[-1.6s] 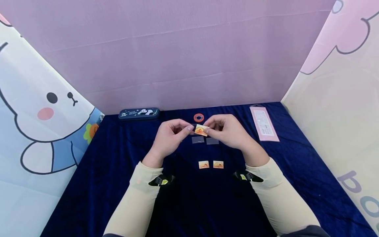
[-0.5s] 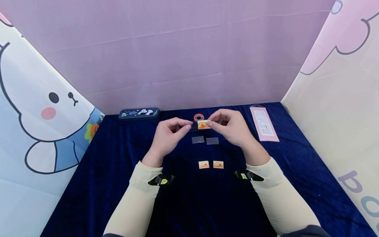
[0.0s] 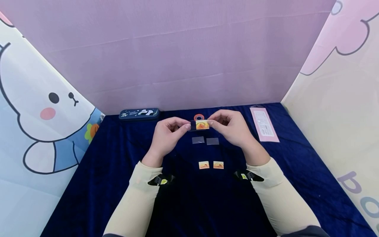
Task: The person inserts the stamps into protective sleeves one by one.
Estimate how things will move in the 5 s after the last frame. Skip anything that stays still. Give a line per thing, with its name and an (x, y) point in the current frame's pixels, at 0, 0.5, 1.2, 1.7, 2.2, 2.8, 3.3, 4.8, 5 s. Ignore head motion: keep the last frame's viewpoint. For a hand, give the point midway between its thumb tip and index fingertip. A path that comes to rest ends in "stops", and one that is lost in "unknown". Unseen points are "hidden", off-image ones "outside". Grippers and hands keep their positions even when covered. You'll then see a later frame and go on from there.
yellow-orange stamp: (202, 124) (202, 125) (202, 127) (201, 127) (200, 128) (200, 127) (197, 126) (181, 135) (179, 137)
clear protective sleeve: (196, 126) (196, 125) (199, 127) (199, 127) (199, 128) (199, 127) (196, 126) (181, 135) (179, 137)
left hand: (189, 125) (189, 125) (190, 127) (191, 127) (191, 127) (191, 127) (188, 125) (174, 133) (173, 135)
right hand: (207, 122) (207, 123) (207, 126) (206, 126) (206, 127) (206, 126) (209, 124) (210, 145) (209, 149)

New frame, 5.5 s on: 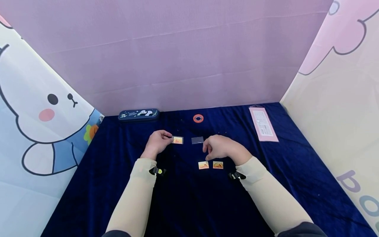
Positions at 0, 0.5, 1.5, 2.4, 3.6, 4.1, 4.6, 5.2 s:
yellow-orange stamp: (178, 140) (177, 141) (177, 141) (158, 144) stops
clear protective sleeve: (178, 140) (177, 141) (177, 141) (158, 144) stops
yellow-orange stamp: (204, 165) (204, 165) (203, 165) (213, 145) (223, 131) (224, 130) (224, 126) (228, 117)
clear protective sleeve: (197, 140) (197, 140) (197, 140) (197, 140) (199, 143) (198, 148) (198, 149) (198, 139)
left hand: (171, 138) (170, 141) (173, 139) (190, 141) (195, 146) stops
right hand: (204, 157) (202, 163) (205, 166) (213, 147) (222, 131) (223, 131) (224, 127) (229, 118)

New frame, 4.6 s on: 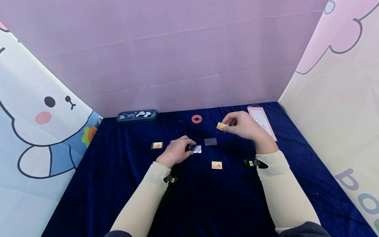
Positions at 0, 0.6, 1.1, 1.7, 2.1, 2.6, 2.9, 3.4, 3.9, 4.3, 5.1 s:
yellow-orange stamp: (222, 126) (226, 118) (227, 113) (222, 113) (214, 117) (207, 121) (206, 122) (205, 123) (203, 125) stops
clear protective sleeve: (196, 149) (196, 140) (197, 129) (193, 126) (192, 125) (194, 125) stops
left hand: (194, 149) (193, 146) (193, 130) stops
right hand: (222, 127) (227, 118) (226, 111) (225, 113) (216, 117) (210, 121) (208, 122) (207, 123) stops

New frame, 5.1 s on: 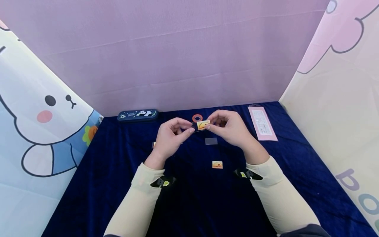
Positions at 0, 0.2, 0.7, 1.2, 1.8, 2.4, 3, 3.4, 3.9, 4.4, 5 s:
yellow-orange stamp: (204, 125) (204, 125) (201, 125) (199, 126) (198, 127) (200, 125) (199, 126) (199, 126) (197, 125) (196, 126) (194, 132)
right hand: (205, 124) (205, 125) (205, 124) (205, 125) (204, 127) (205, 126) (205, 126) (205, 127) (208, 123) (212, 122) (216, 135)

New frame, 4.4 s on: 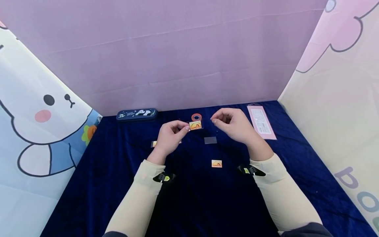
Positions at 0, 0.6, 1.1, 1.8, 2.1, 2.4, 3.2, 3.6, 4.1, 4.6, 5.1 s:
yellow-orange stamp: (195, 125) (193, 131) (193, 134) (192, 139) (192, 139) (193, 139) (194, 141) (195, 141) (175, 141) stops
clear protective sleeve: (195, 125) (194, 131) (193, 134) (192, 139) (192, 139) (193, 139) (194, 141) (195, 141) (175, 141) stops
yellow-orange stamp: (217, 163) (217, 163) (217, 163) (217, 163) (216, 163) (216, 163) (218, 161) (223, 150) (238, 123) (247, 116) (250, 115)
left hand: (188, 127) (187, 131) (187, 135) (187, 139) (187, 139) (188, 140) (188, 139) (193, 140) (202, 139) (207, 139) (208, 142)
right hand: (211, 121) (215, 134) (218, 151) (219, 162) (218, 163) (218, 163) (221, 160) (227, 150) (241, 126) (251, 118) (254, 118)

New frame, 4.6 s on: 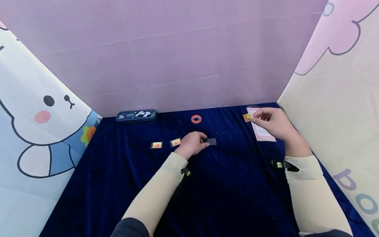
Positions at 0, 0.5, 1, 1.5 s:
left hand: (207, 141) (208, 144) (206, 144) (198, 133)

